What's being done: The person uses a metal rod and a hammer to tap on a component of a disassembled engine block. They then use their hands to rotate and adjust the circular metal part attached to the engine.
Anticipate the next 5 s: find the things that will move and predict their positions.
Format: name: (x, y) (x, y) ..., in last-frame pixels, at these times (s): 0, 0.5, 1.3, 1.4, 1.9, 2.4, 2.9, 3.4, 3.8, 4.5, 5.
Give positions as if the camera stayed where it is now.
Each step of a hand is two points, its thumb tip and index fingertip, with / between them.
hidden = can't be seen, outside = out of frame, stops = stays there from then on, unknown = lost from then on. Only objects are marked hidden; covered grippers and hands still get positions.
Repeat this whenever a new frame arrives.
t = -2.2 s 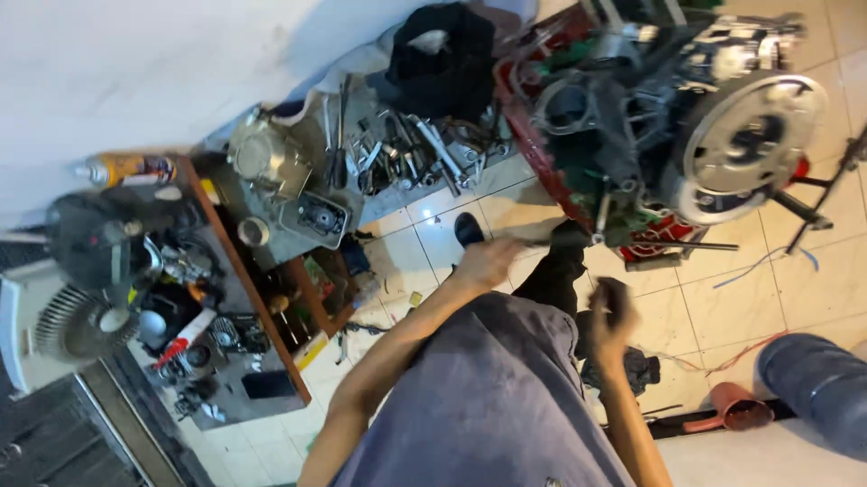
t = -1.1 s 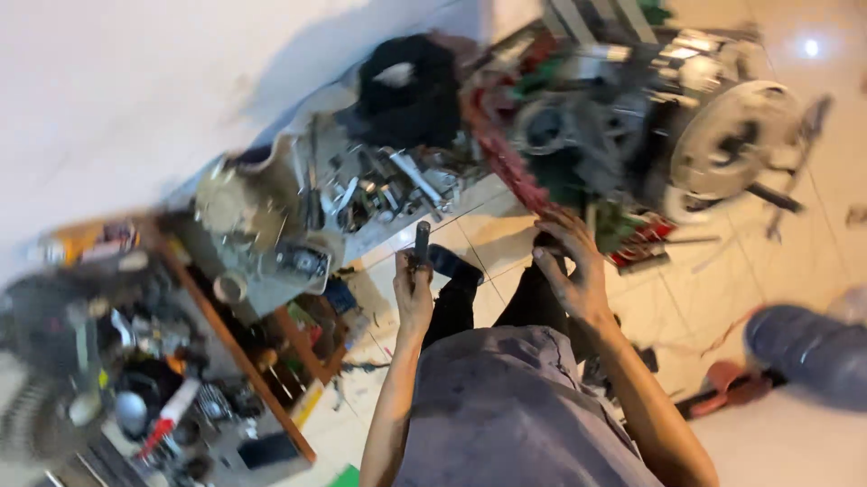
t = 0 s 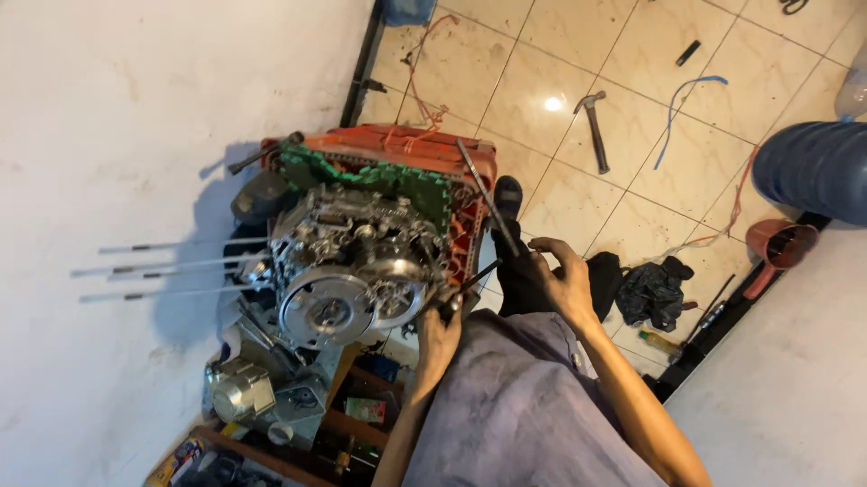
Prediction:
dark-handled screwdriver: (448, 306) (449, 295) (568, 267) (558, 248) (538, 246) (536, 243) (551, 256) (554, 293) (499, 385) (446, 351) (443, 345)
claw hammer: (595, 129) (595, 129) (595, 129) (595, 129) (595, 129) (583, 137) (649, 194) (652, 309) (571, 392) outside (492, 460)
left hand: (457, 302)/(454, 292) (462, 285)/(451, 280) (574, 257)/(565, 263) (565, 243)/(557, 250) (541, 240)/(536, 246) (542, 235)/(537, 241) (560, 255)/(553, 257) (550, 295)/(546, 279) (497, 403)/(508, 382) (444, 343)/(454, 343) (444, 342)/(459, 342)
right hand: (534, 256)/(533, 243) (496, 275)/(505, 241) (632, 221)/(637, 210) (630, 204)/(635, 193) (579, 182)/(588, 168) (594, 175)/(607, 162) (648, 221)/(665, 223) (633, 234)/(642, 234) (586, 290)/(589, 301) (463, 386)/(468, 405) (456, 387)/(462, 406)

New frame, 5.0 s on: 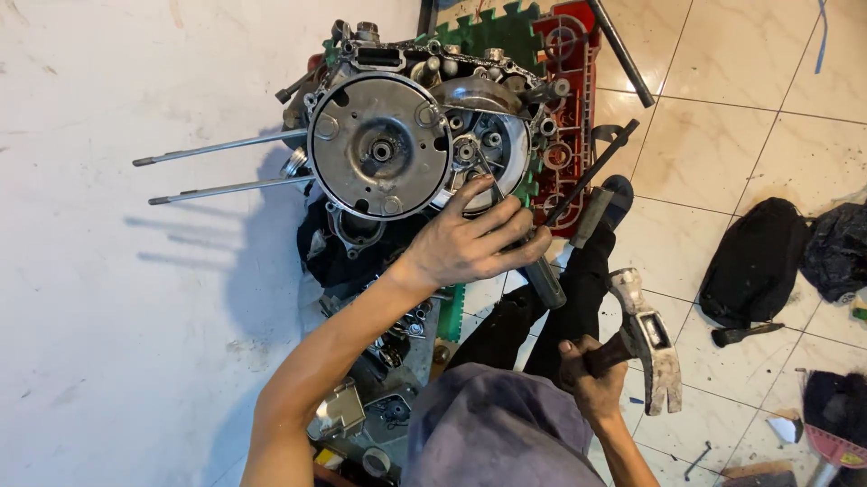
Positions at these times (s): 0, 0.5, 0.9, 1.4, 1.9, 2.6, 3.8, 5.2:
dark-handled screwdriver: (522, 243) (530, 247) (530, 249) (524, 247) (532, 249) (522, 240) (526, 238) (549, 239)
claw hammer: (623, 348) (590, 381) (569, 350) (577, 346) (581, 345) (600, 380) (532, 328) (596, 369)
left hand: (523, 242)/(544, 233) (540, 245)/(547, 234) (541, 248)/(545, 237) (530, 239)/(542, 232) (525, 222)/(544, 218) (526, 232)/(532, 230) (529, 223)/(540, 223) (554, 223)/(559, 213)
right hand: (564, 345)/(578, 371) (543, 338)/(552, 343) (519, 327)/(536, 337) (528, 322)/(533, 327) (532, 318)/(532, 316) (537, 370)/(542, 384) (491, 347)/(501, 341) (521, 345)/(530, 365)

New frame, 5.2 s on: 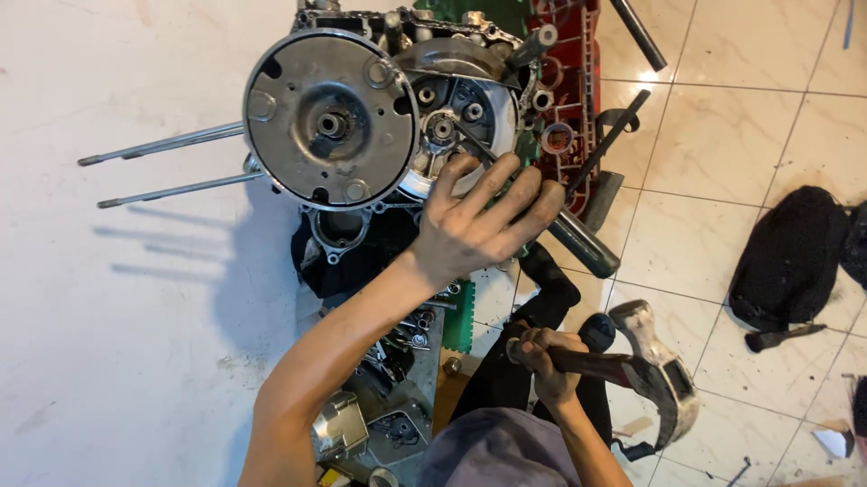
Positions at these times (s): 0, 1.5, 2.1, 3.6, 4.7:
dark-handled screwdriver: (545, 214) (536, 207) (522, 241) (475, 250) (498, 324)
claw hammer: (612, 368) (643, 396) (626, 351) (538, 240) (546, 418)
left hand: (550, 195)/(554, 183) (540, 197)/(550, 180) (530, 228)/(537, 218) (484, 233)/(485, 218) (499, 282)/(506, 266)
right hand: (526, 341)/(536, 362) (543, 372)/(541, 380) (538, 343)/(543, 359) (485, 305)/(484, 319) (535, 359)/(549, 371)

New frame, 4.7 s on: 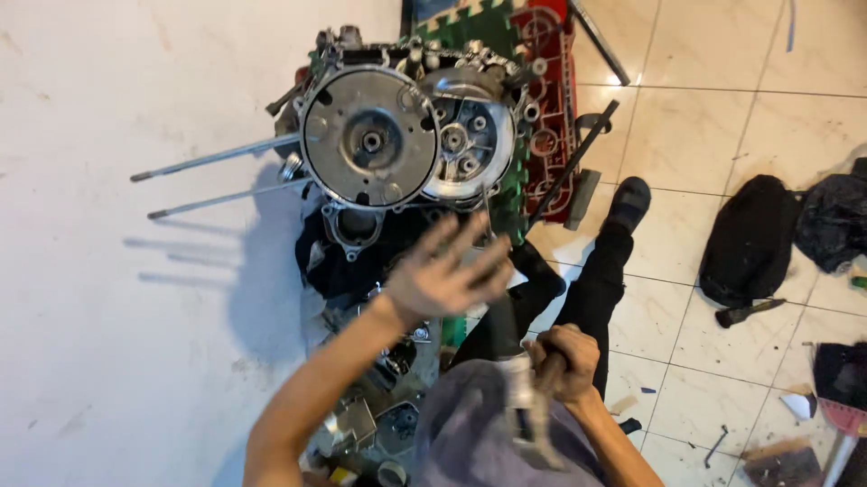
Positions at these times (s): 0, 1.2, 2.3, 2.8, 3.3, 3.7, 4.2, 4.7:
dark-handled screwdriver: (500, 304) (585, 261) (559, 161) (565, 138) (562, 131) (564, 119) (562, 120) (556, 115)
claw hammer: (542, 386) (740, 261) (680, 132) (678, 91) (714, 221) (627, 253) (690, 225) (691, 208)
round silver clutch hub: (459, 141) (458, 114) (460, 126) stops
left hand: (499, 269)/(504, 255) (455, 156)/(441, 125) (532, 176)/(567, 137) (549, 153)/(557, 122) (542, 139)/(557, 105) (541, 135)/(554, 96) (535, 136)/(557, 94) (528, 134)/(552, 91)
right hand: (530, 336)/(542, 345) (627, 268)/(633, 260) (600, 179)/(597, 167) (614, 151)/(614, 137) (633, 264)/(657, 281) (575, 293)/(595, 306) (605, 262)/(631, 281) (617, 251)/(643, 264)

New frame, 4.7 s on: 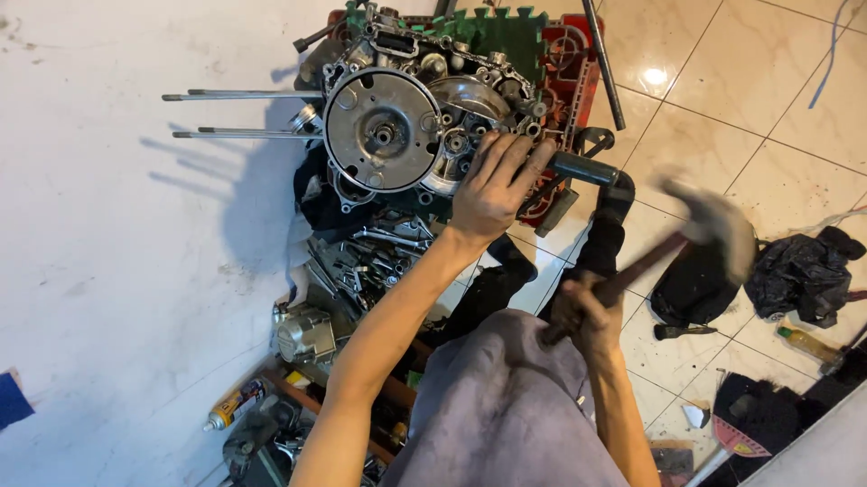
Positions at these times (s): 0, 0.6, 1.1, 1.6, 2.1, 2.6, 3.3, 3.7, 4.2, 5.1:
dark-handled screwdriver: (547, 160) (532, 149) (549, 177) (549, 177) (530, 164) (527, 223) (527, 224) (523, 226) (518, 223) (508, 230)
claw hammer: (639, 266) (597, 278) (612, 273) (623, 266) (603, 285) (623, 287) (589, 314) (574, 324) (557, 332) (554, 321)
left hand: (520, 167)/(549, 138) (497, 162)/(521, 129) (524, 183)/(555, 158) (525, 182)/(557, 157) (500, 175)/(525, 142) (514, 220)/(537, 211) (516, 224)/(539, 215) (505, 224)/(532, 211) (509, 223)/(529, 210) (512, 231)/(520, 213)
right hand: (569, 285)/(586, 301) (543, 307)/(561, 317) (544, 305)/(567, 317) (555, 296)/(578, 308) (546, 315)/(553, 320) (550, 311)/(571, 326) (526, 325)/(541, 340) (513, 330)/(520, 347) (502, 328)/(520, 345) (511, 320)/(524, 338)

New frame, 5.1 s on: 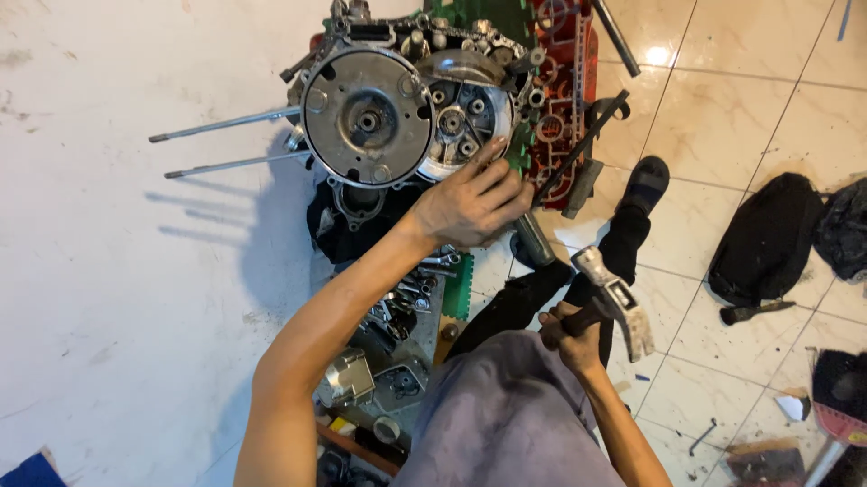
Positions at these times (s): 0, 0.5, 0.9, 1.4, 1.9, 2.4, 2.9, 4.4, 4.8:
dark-handled screwdriver: (515, 210) (515, 213) (513, 220) (508, 218) (500, 228) (524, 211) (529, 195) (505, 222) (512, 224)
claw hammer: (592, 311) (588, 311) (584, 346) (577, 355) (577, 327) (576, 315) (584, 290) (710, 165) (693, 170)
left hand: (520, 211)/(523, 189) (519, 212)/(521, 196) (520, 214)/(518, 205) (520, 224)/(516, 205) (529, 240)/(512, 216) (537, 206)/(534, 185) (541, 188)/(532, 170) (520, 212)/(504, 200) (526, 215)/(504, 197)
right hand: (544, 318)/(562, 336) (542, 320)/(564, 337) (558, 302)/(578, 322) (550, 308)/(563, 317) (551, 298)/(560, 310) (547, 296)/(560, 311) (554, 284)/(562, 286) (682, 211)/(706, 223) (677, 218)/(695, 226)

